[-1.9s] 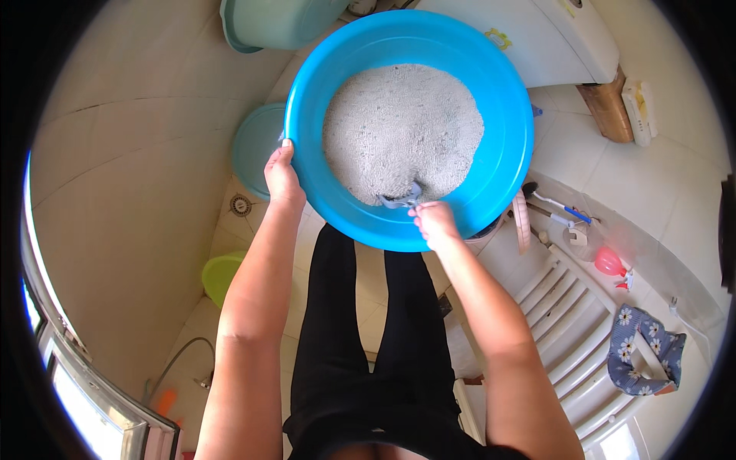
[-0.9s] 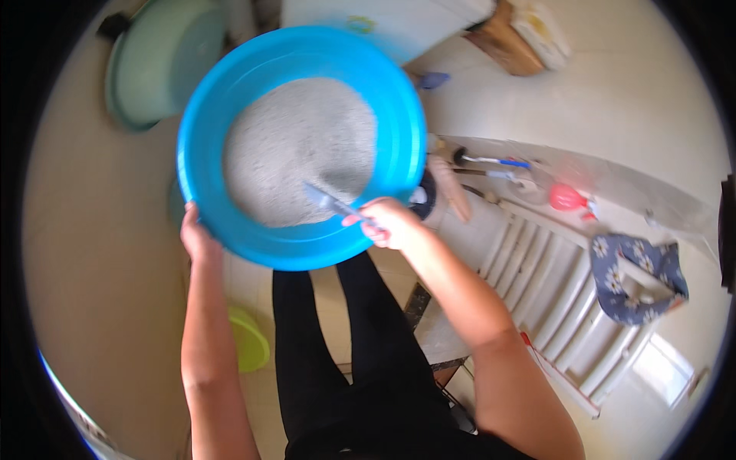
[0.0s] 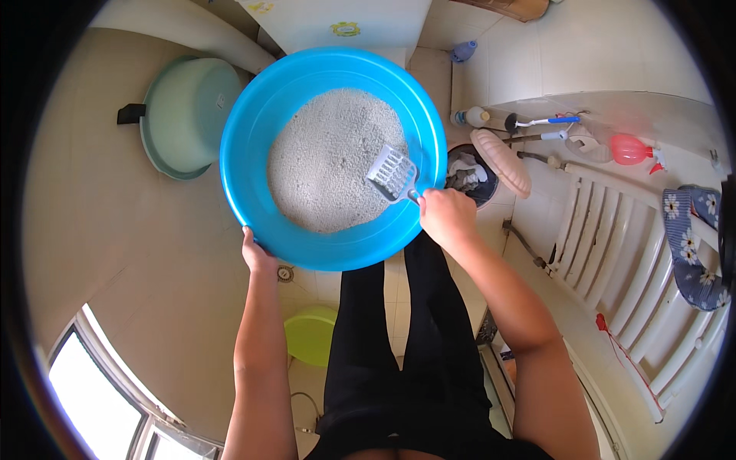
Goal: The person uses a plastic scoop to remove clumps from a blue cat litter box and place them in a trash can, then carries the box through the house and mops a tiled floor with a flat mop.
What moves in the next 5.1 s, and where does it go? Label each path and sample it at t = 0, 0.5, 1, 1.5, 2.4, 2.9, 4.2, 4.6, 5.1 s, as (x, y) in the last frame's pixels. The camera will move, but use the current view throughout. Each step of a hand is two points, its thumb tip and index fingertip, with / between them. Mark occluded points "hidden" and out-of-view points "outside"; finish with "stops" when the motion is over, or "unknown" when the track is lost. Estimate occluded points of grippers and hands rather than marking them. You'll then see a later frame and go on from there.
grey slotted litter scoop: (397, 179) (406, 181) (379, 135) (379, 153) (348, 167) (366, 167) (482, 207) (392, 176) (472, 154)
right hand: (425, 206)/(432, 211) (429, 198)/(435, 197) (404, 135)/(405, 137) (417, 147)/(417, 149) (387, 162)/(388, 161) (410, 164)/(411, 165) (502, 236)/(498, 235) (423, 202)/(414, 187) (496, 189)/(476, 178)

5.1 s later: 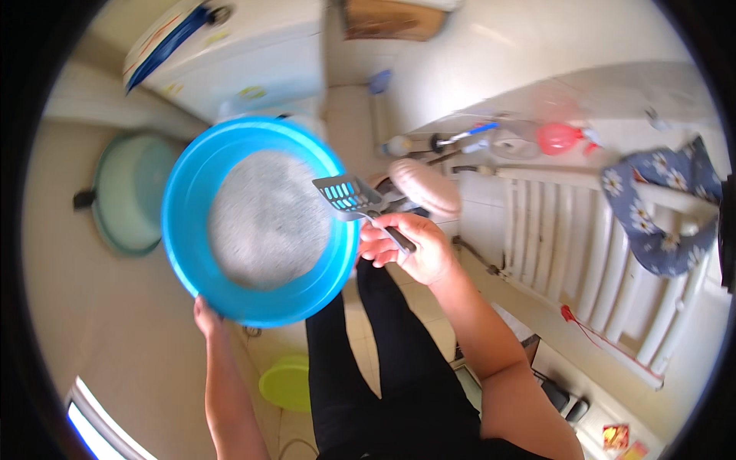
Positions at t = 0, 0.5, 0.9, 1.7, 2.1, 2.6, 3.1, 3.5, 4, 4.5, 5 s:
blue plastic litter basin: (262, 221) (246, 227) (253, 225) (249, 228) (253, 227) (259, 218) (269, 280) (289, 291) (362, 345) (443, 399) (516, 429)
grey slotted litter scoop: (359, 204) (484, 163) (467, 153) (468, 145) (467, 134) stops
left hand: (197, 295)/(202, 290) (183, 291)/(172, 287) (213, 265)/(204, 252) (203, 289)/(195, 280) (197, 300)/(185, 299) (208, 282)/(206, 280) (199, 326)/(205, 318) (200, 329)/(210, 320) (188, 286)/(214, 279) (356, 348)/(368, 339) (526, 395)/(522, 393)
right hand: (402, 225)/(381, 219) (494, 143)/(485, 144) (485, 134)/(476, 135) (478, 139)/(472, 141) (414, 177)/(410, 181) (316, 146)/(325, 141) (332, 186)/(333, 181) (373, 206)/(373, 201) (502, 325)/(487, 320) (515, 397)/(508, 391) (543, 440)/(538, 433)

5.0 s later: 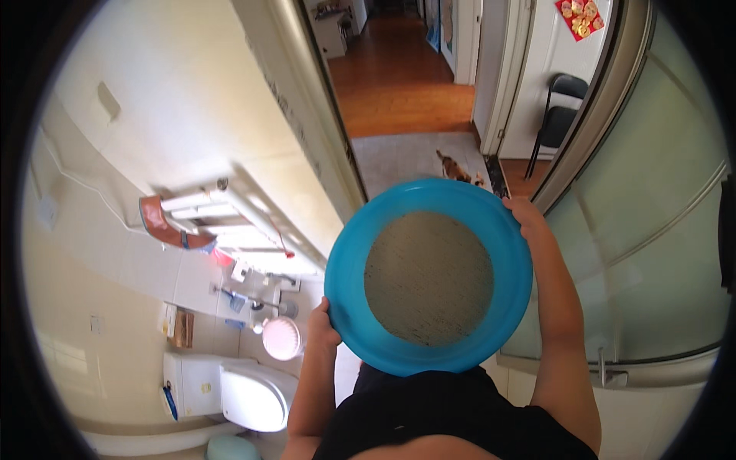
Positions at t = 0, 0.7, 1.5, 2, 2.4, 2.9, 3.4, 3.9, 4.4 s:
blue plastic litter basin: (428, 276) (466, 158) (386, 102) (397, 64) (392, 61) (418, 44) (458, 33) (489, 24) (516, 31)
left hand: (325, 297)/(341, 292) (388, 135)/(401, 142) (335, 75)/(345, 80) (347, 57)/(354, 62) (350, 50)/(356, 53) (381, 34)/(387, 38) (430, 22)/(435, 27) (475, 24)/(480, 28) (501, 33)/(506, 37)
right hand: (503, 196)/(500, 205) (542, 131)/(538, 139) (439, 68)/(436, 74) (436, 33)/(434, 37) (425, 33)/(424, 37) (448, 25)/(447, 28) (490, 30)/(488, 32) (521, 37)/(520, 40) (547, 49)/(544, 51)

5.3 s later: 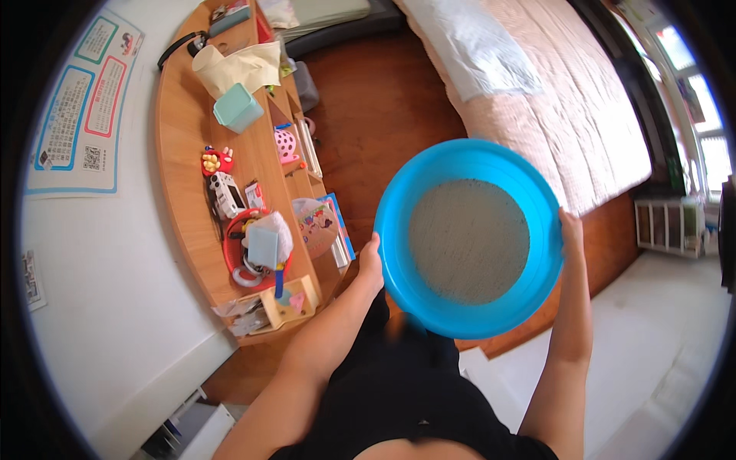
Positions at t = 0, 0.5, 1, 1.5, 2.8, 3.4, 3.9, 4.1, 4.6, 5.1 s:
blue plastic litter basin: (469, 238) (415, 195) (386, 200) (360, 203) (357, 209) stops
left hand: (375, 233)/(392, 234) (370, 229)/(368, 229) (343, 218)/(342, 220) (376, 200)/(371, 188) (414, 261)/(418, 271) (372, 349)/(366, 365) (314, 437)/(325, 446) (313, 448)/(327, 454) outside/(334, 455) outside
right hand: (561, 207)/(554, 215) (462, 173)/(463, 179) (431, 188)/(429, 193) (403, 203)/(400, 208) (444, 218)/(459, 227) (402, 323)/(414, 325) (368, 405)/(385, 398) (354, 418)/(367, 408) (342, 412)/(335, 411) (285, 449)/(290, 441)

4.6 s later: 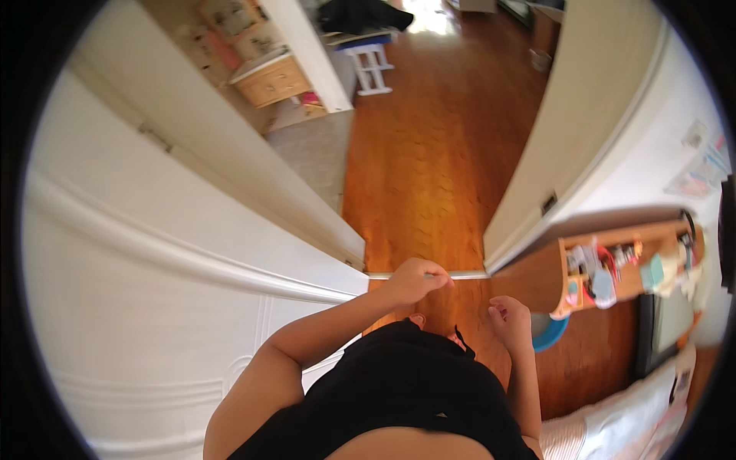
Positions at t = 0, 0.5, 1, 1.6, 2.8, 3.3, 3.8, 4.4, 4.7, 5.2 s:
left hand: (444, 279)/(446, 285) (401, 192)/(400, 216) (385, 114)/(387, 113) (367, 35)/(372, 45) outside outside outside outside outside (320, 1)/(323, 1)
right hand: (492, 310)/(494, 303) (437, 218)/(448, 230) (437, 119)/(447, 130) (420, 43)/(430, 45) (436, 3)/(438, 4) (463, 4)/(463, 5) outside outside outside (325, 0)/(328, 1)

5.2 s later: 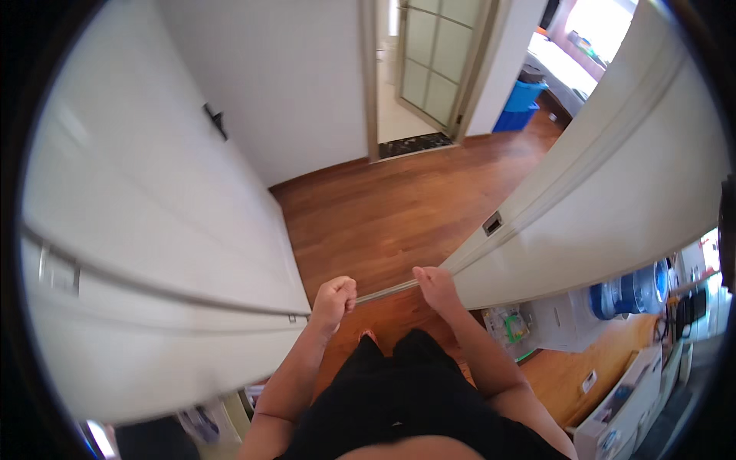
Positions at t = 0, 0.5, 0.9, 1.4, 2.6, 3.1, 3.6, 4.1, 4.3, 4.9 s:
flat mop with metal handle: hidden hidden hidden hidden (288, 107) (288, 107) (276, 128) (269, 125) (272, 123) (314, 55)
left hand: (351, 278)/(352, 297) (351, 123)/(351, 148) (374, 81)/(372, 92) (415, 64)/(416, 62) (356, 47)/(347, 50) (294, 90)/(292, 95) (257, 122)/(255, 137) (246, 122)/(245, 129) (247, 122)/(248, 125) (318, 60)/(314, 63)
right hand: (416, 271)/(425, 281) (417, 136)/(417, 145) (414, 104)/(417, 110) (455, 80)/(456, 84) (366, 44)/(366, 46) (353, 49)/(353, 51) (343, 59)/(344, 60) (337, 59)/(337, 60) (336, 58)/(337, 59) (305, 27)/(308, 25)

